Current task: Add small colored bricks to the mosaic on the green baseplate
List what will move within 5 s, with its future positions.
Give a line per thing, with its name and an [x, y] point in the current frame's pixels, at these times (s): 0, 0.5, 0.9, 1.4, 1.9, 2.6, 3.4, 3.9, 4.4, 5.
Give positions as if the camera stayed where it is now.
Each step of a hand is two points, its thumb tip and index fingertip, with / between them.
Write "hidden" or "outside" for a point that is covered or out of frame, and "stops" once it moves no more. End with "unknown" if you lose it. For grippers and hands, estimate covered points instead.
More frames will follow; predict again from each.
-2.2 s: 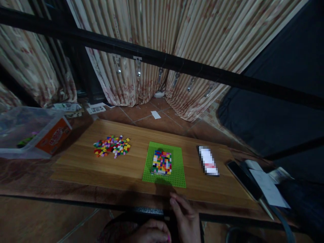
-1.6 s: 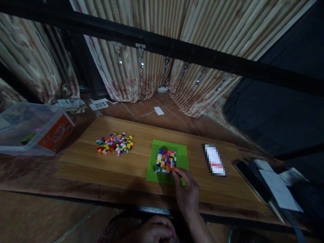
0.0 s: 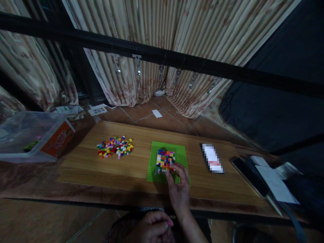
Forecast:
small pink brick: [169, 222] [159, 191] [164, 180] [168, 167] [165, 162] [165, 161] hidden hidden hidden hidden
small dark green brick: hidden hidden hidden hidden hidden hidden [156, 169] [165, 166] [165, 163] hidden
left hand: [169, 226]/[171, 228] [160, 195]/[158, 191] [162, 198]/[160, 197] [153, 183]/[152, 182] [148, 180]/[148, 179] [149, 181]/[149, 180] [156, 172]/[157, 169] [165, 167]/[165, 166] [164, 168]/[167, 165] [164, 167]/[168, 171]
right hand: [170, 174]/[170, 169] [167, 196]/[163, 190] [164, 195]/[162, 199] [170, 171]/[169, 169] [167, 163]/[165, 163] [167, 162]/[169, 161] [182, 182]/[180, 179] [181, 186]/[177, 182] stops

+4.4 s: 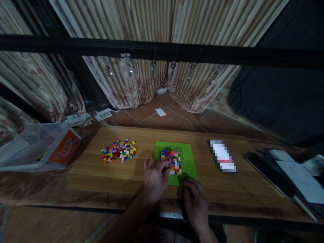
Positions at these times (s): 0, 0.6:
left hand: [168, 169]/[171, 166] [169, 168]/[173, 172]

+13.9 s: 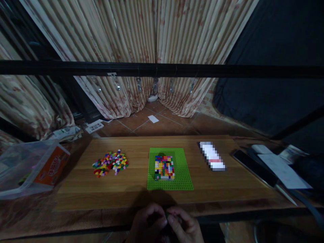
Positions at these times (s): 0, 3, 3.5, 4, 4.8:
small white brick: [167, 216] hidden hidden hidden [157, 171]
left hand: [165, 221]/[164, 222] [158, 168]/[161, 169] [160, 167]/[161, 169] [154, 168]/[156, 171] [155, 170]/[158, 170]

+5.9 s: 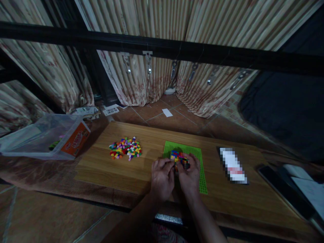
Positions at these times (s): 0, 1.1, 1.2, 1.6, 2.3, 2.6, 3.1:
left hand: [171, 168]/[176, 163] [180, 175]/[182, 162] [179, 175]/[181, 162] [184, 177]/[185, 160] [189, 181]/[190, 158] [189, 180]/[191, 156] [185, 179]/[191, 155]
right hand: [180, 162]/[182, 155] [205, 177]/[203, 171] [203, 177]/[202, 172] [202, 177]/[200, 171] [203, 176]/[199, 171] [204, 176]/[199, 171] [206, 177]/[201, 170]

